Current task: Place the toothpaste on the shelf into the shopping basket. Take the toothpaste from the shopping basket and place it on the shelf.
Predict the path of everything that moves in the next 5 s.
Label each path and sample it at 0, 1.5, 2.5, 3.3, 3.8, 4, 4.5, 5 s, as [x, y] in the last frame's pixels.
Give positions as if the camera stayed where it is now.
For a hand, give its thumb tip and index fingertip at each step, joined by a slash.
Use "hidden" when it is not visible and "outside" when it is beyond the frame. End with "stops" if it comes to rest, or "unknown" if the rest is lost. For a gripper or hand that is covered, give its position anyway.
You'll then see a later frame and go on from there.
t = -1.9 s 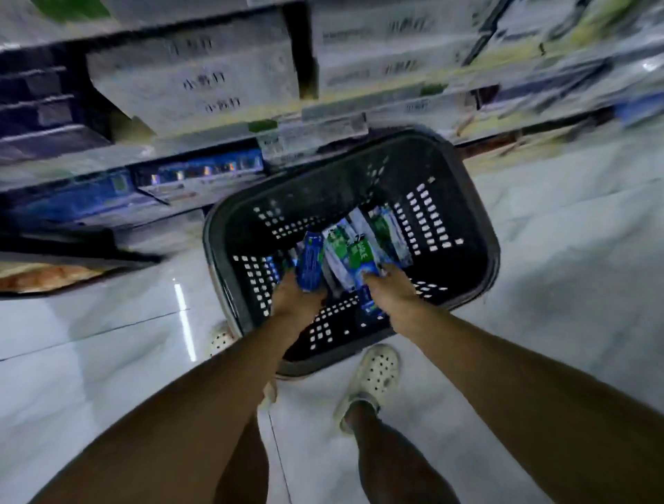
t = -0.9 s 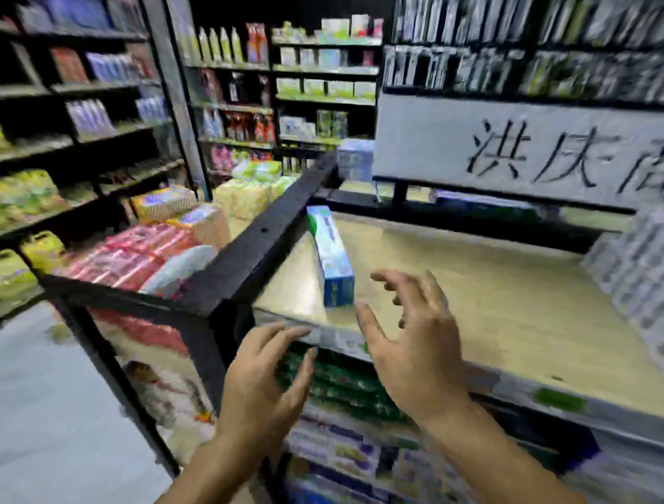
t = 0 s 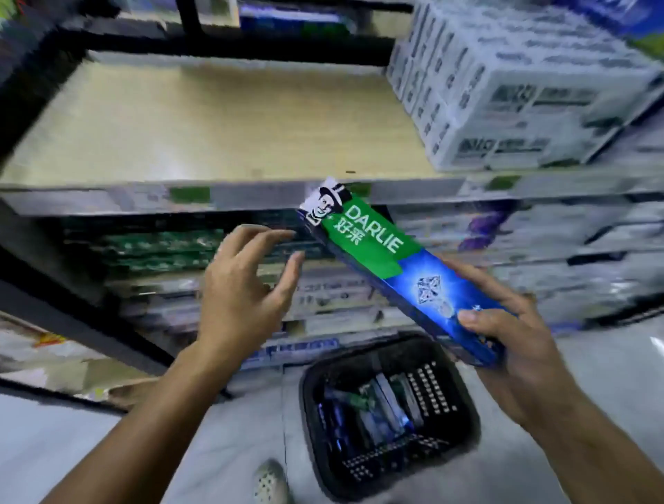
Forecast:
black plastic shopping basket: [389, 416] [390, 415] outside outside outside outside outside outside
green and blue Darlie toothpaste box: [403, 272] [359, 403] stops
left hand: [297, 252]/[290, 239] [325, 434]/[306, 411] outside outside outside outside outside outside
right hand: [457, 328]/[437, 267] [453, 397]/[459, 377] [297, 429]/[282, 406] [149, 479]/[134, 458] [45, 458]/[30, 439] [29, 439]/[20, 416] [4, 380]/outside [29, 307]/[29, 280]

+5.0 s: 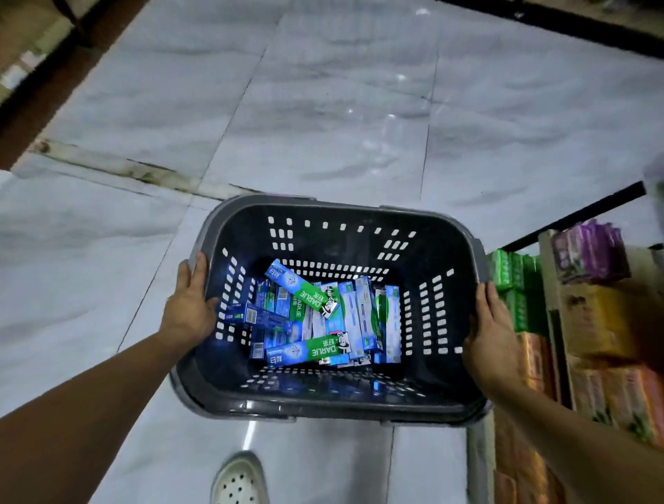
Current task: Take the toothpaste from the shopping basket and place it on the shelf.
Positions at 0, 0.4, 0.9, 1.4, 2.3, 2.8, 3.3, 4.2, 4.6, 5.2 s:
black plastic shopping basket: [334, 310] [362, 178] [432, 89] [514, 57] outside outside outside outside outside outside
green and blue Darlie toothpaste box: [301, 289] [301, 289] [301, 289] [301, 289] [301, 289] [301, 289] [301, 289] [301, 289] [301, 289] outside
green and blue Darlie toothpaste box: [308, 349] [308, 349] [308, 349] [308, 349] [308, 349] [308, 349] [308, 349] [308, 349] [308, 349] outside
left hand: [216, 296]/[198, 247] [266, 157]/[260, 116] [361, 61]/[367, 28] [462, 25]/outside outside outside outside outside outside outside
right hand: [477, 336]/[487, 284] [475, 219]/[492, 180] [517, 147]/[542, 120] [575, 117]/[609, 101] outside outside outside outside outside outside

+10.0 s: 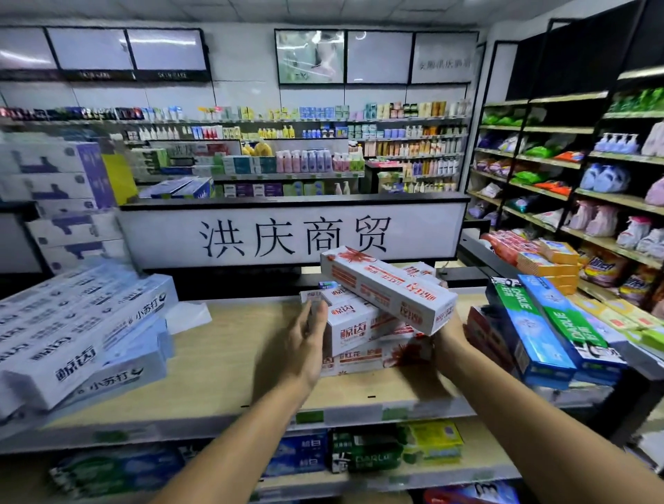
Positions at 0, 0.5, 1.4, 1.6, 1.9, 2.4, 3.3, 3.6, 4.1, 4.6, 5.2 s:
green and blue Darlie toothpaste box: [569, 326] [569, 326] [569, 326] [569, 326] [569, 326] [569, 326] [574, 329] [534, 311] [435, 311] [450, 315] [437, 303]
green and blue Darlie toothpaste box: [529, 330] [529, 330] [529, 330] [529, 330] [529, 330] [529, 330] [512, 321] [438, 304] [342, 313] [371, 327] [380, 338]
stack of white and red toothpaste boxes: [376, 314] [356, 318] [262, 335] [253, 334] [230, 327] [226, 330] stops
left hand: [320, 302]/[316, 293] [269, 290]/[291, 290] [167, 357]/[190, 348] [246, 378]/[183, 347] [225, 378]/[146, 346] [290, 373]/[255, 335] [545, 352]/[527, 349] [451, 339]/[444, 335] [382, 347]/[368, 324] [368, 308]/[352, 310] [347, 329]/[328, 314]
right hand: [430, 292]/[413, 305] [435, 280]/[413, 284] [339, 292]/[323, 304] [326, 290]/[306, 311] [307, 287]/[288, 308] [349, 292]/[340, 289] [553, 324]/[568, 298] [523, 320]/[521, 308] [427, 346]/[434, 310] [445, 344]/[448, 313] [417, 319]/[422, 308]

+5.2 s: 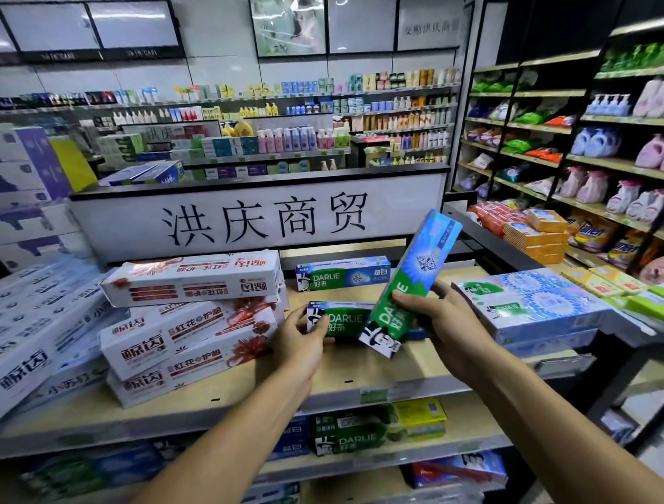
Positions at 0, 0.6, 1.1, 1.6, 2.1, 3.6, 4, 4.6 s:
green and blue Darlie toothpaste box: [412, 283] [383, 331] [382, 340] [386, 349] [358, 309] hidden hidden hidden
green and blue Darlie toothpaste box: [358, 321] [364, 310] [367, 311] [362, 314] [340, 280] hidden hidden hidden
left hand: [323, 314]/[305, 300] [341, 338]/[316, 308] [344, 347]/[330, 328] [345, 352]/[336, 317] [326, 318]/[316, 293] outside outside outside
right hand: [391, 301]/[399, 288] [371, 349]/[366, 348] [386, 296]/[386, 281] [385, 310]/[375, 298] [380, 274]/[352, 263] outside outside outside

